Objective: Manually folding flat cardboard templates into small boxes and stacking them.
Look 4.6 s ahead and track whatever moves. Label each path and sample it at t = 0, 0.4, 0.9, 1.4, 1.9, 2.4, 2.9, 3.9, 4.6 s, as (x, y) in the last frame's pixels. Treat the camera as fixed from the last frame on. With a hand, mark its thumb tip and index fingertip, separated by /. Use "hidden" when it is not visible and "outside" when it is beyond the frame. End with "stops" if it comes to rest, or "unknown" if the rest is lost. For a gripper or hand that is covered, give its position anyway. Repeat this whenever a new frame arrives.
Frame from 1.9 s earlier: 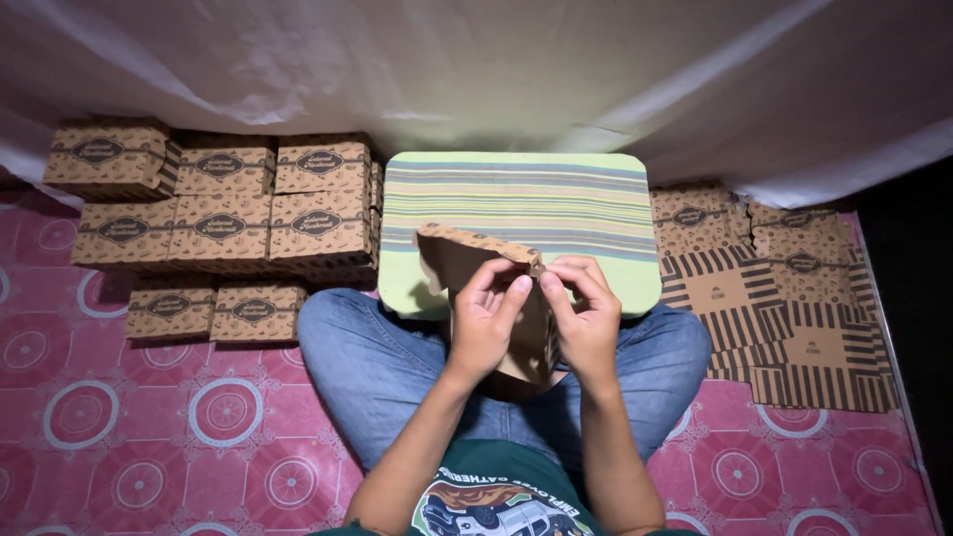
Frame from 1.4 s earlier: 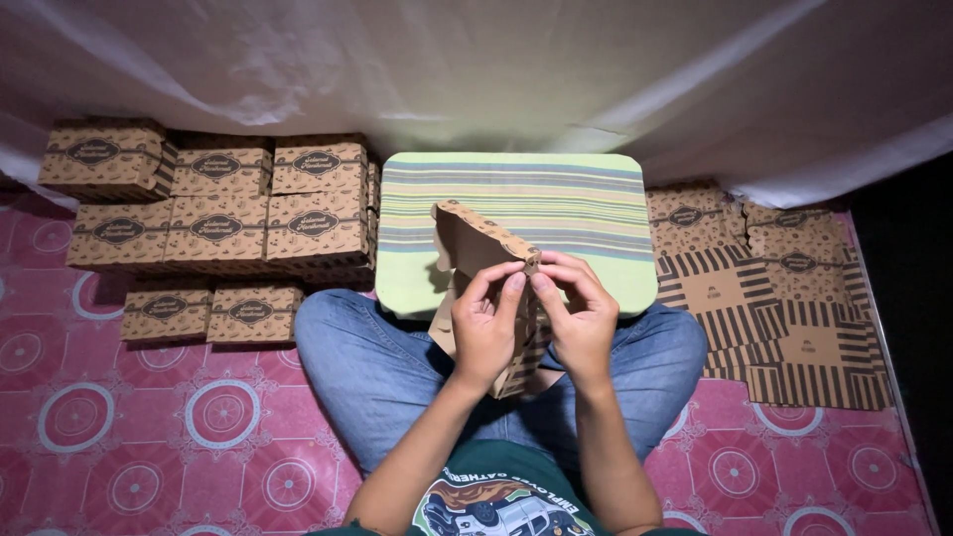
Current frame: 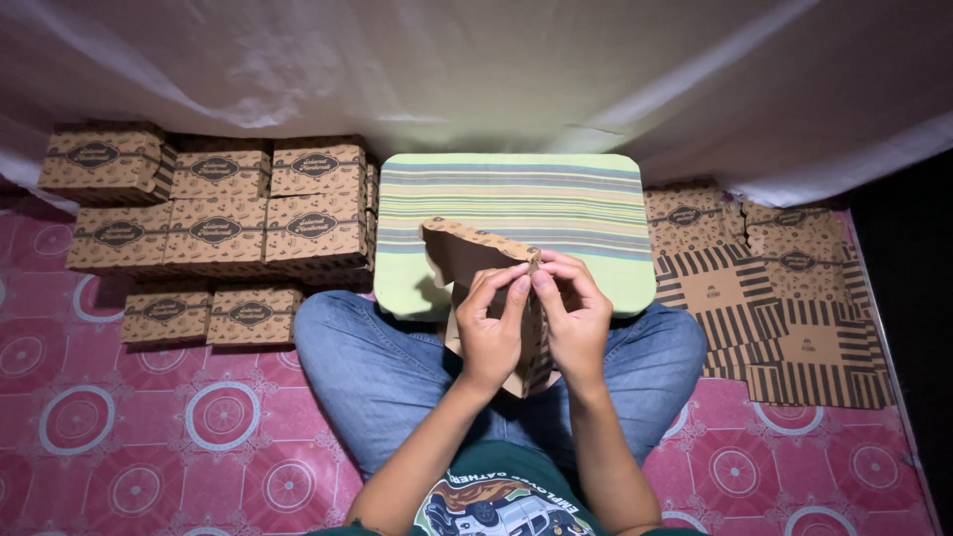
brown printed cardboard box: (491, 295) (492, 295) (481, 297) (492, 295) (534, 275) (527, 243) (521, 246) (525, 250) (515, 245)
left hand: (529, 279)/(529, 267) (529, 281)/(529, 268) (525, 289)/(532, 277) (541, 296)/(549, 272) (470, 230)/(467, 196) (474, 240)/(486, 216) (474, 284)/(485, 267) (475, 289)/(485, 275) (482, 290)/(463, 257)
right hand: (537, 274)/(538, 269) (542, 274)/(540, 267) (530, 281)/(532, 268) (550, 275)/(558, 249) (604, 229)/(605, 207) (588, 235)/(583, 215) (572, 282)/(568, 263) (573, 289)/(567, 273) (557, 280)/(568, 262)

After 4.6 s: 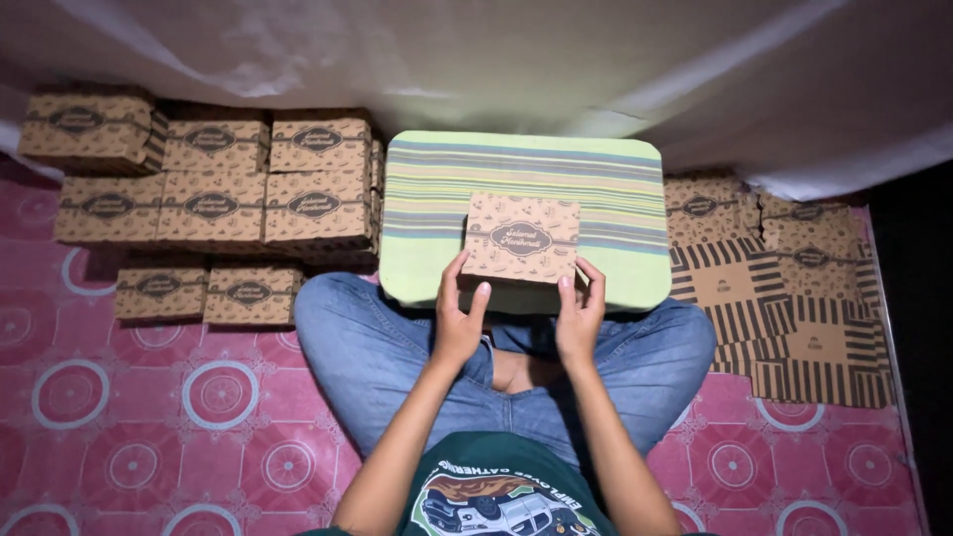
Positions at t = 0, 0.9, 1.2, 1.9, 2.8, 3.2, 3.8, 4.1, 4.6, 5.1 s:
brown printed cardboard box: (521, 240) (271, 177) (196, 141) stops
brown cardboard box template: (721, 264) (721, 264) (721, 264) (721, 264) (721, 264) (721, 264) (721, 264) (723, 252) (727, 251) (748, 260)
left hand: (486, 286)/(466, 251) (245, 216)/(239, 228) (168, 156)/(174, 184) (153, 156)/(169, 179) (460, 272)/(458, 251) (481, 263)/(473, 239) (481, 260)/(473, 236) (481, 261)/(472, 238) (475, 265)/(468, 243) (474, 266)/(465, 244)
right hand: (564, 277)/(576, 258) (565, 287)/(577, 272) (607, 302)/(616, 293) (591, 304)/(595, 294) (687, 283)/(702, 263) (665, 223)/(686, 201) (654, 188)/(680, 174) (677, 185)/(680, 182) (736, 200)/(743, 199) (766, 203)/(772, 192)

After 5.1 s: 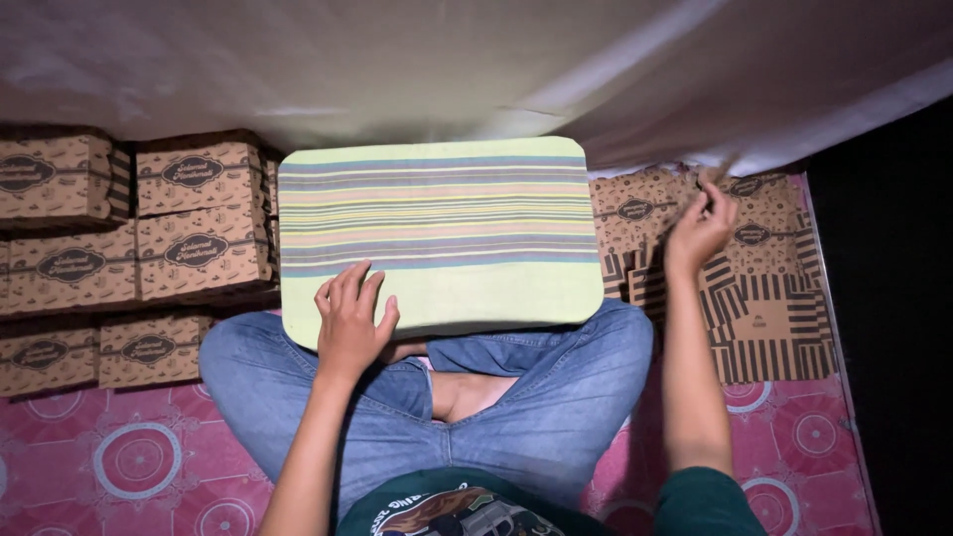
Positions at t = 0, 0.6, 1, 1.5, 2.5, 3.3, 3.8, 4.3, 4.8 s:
brown cardboard box template: (688, 246) (878, 186) (788, 209) (462, 219) (421, 245) (416, 247) (418, 245) (423, 240) (457, 241)
left hand: (393, 297)/(381, 274) (398, 294)/(391, 273) (492, 278)/(489, 240) (362, 288)/(329, 245) (508, 325)/(525, 293) (502, 324)/(527, 279) (495, 321)/(528, 277) (476, 301)/(475, 250) (442, 292)/(427, 240)
right hand: (697, 195)/(702, 184) outside outside (578, 272)/(603, 265) (548, 294)/(556, 280) (540, 302)/(531, 275) (523, 236)/(523, 203) (524, 229)/(545, 189) (571, 228)/(573, 206)

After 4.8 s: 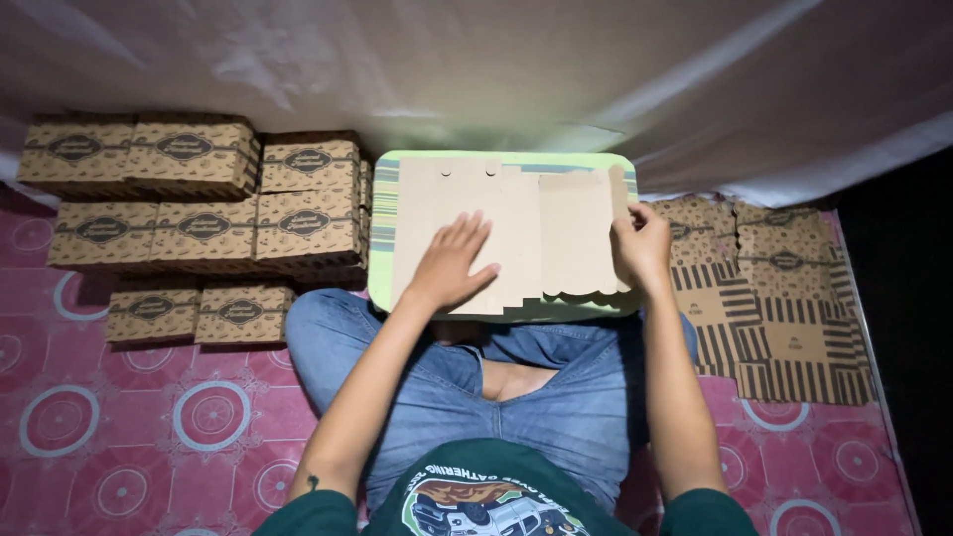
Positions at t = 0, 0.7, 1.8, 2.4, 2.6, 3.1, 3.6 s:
brown cardboard box template: (509, 238) (465, 235) (476, 233) (477, 232) (476, 229) (469, 233) (469, 233)
left hand: (500, 271)/(488, 227) (505, 285)/(506, 246) (524, 203)/(537, 193) (506, 150)/(536, 171) (489, 158)/(522, 172) (500, 222)/(470, 191) (498, 224)/(467, 188)
right hand: (618, 227)/(621, 209) (515, 236)/(518, 214) (537, 295)/(541, 269) (530, 295)/(534, 266) (526, 297)/(532, 266) (517, 291)/(529, 256) (517, 223)/(530, 195)

